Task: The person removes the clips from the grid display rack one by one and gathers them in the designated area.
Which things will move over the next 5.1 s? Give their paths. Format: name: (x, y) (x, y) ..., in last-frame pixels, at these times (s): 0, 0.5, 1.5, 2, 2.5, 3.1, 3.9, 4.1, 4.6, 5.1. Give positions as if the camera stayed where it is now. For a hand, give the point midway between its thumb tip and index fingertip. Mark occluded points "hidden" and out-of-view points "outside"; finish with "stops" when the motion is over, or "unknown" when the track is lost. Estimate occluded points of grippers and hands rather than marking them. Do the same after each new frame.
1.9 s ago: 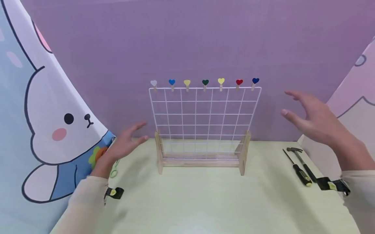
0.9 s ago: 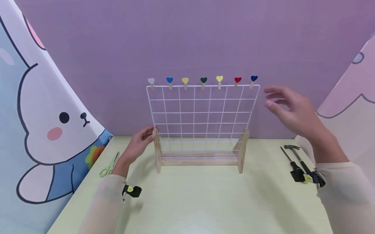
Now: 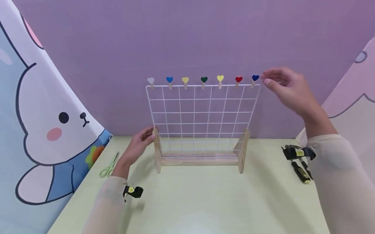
dark blue heart clip: (255, 79) (254, 80) (254, 80) (254, 80) (254, 79) (268, 76) (264, 135) (259, 146) (254, 157) (253, 159)
right hand: (263, 78) (255, 78) (253, 78) (254, 78) (255, 75) (269, 74) (264, 135) (258, 146) (252, 156) (252, 158)

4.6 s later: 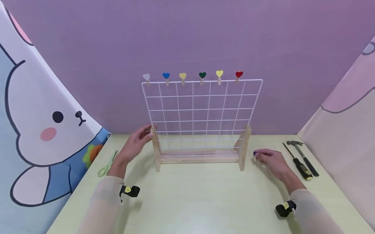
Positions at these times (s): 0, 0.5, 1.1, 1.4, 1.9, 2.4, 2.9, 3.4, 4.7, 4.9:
right hand: (253, 154) (254, 156) (255, 156) (255, 156) (254, 155) (255, 156) (262, 145) (275, 106) (249, 70) (245, 71)

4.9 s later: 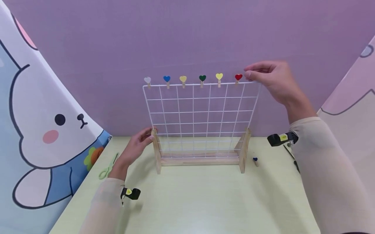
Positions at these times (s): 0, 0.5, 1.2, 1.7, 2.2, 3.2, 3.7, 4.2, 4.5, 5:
red heart clip: (238, 79) (237, 79) (237, 79) (238, 77) (246, 71) (269, 121) (264, 154) (263, 161) stops
right hand: (245, 73) (239, 77) (238, 77) (238, 75) (248, 69) (269, 120) (264, 152) (262, 160) stops

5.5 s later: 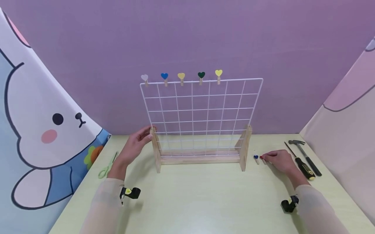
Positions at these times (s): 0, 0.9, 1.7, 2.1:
right hand: (262, 157) (264, 156) (281, 83) (238, 69)

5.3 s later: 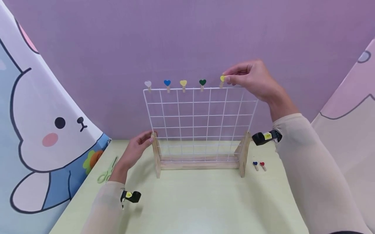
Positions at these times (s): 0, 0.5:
yellow heart clip: (222, 81) (246, 92)
right hand: (224, 78) (249, 91)

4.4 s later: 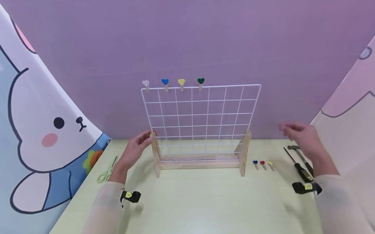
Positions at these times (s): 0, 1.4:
right hand: (280, 127) (208, 75)

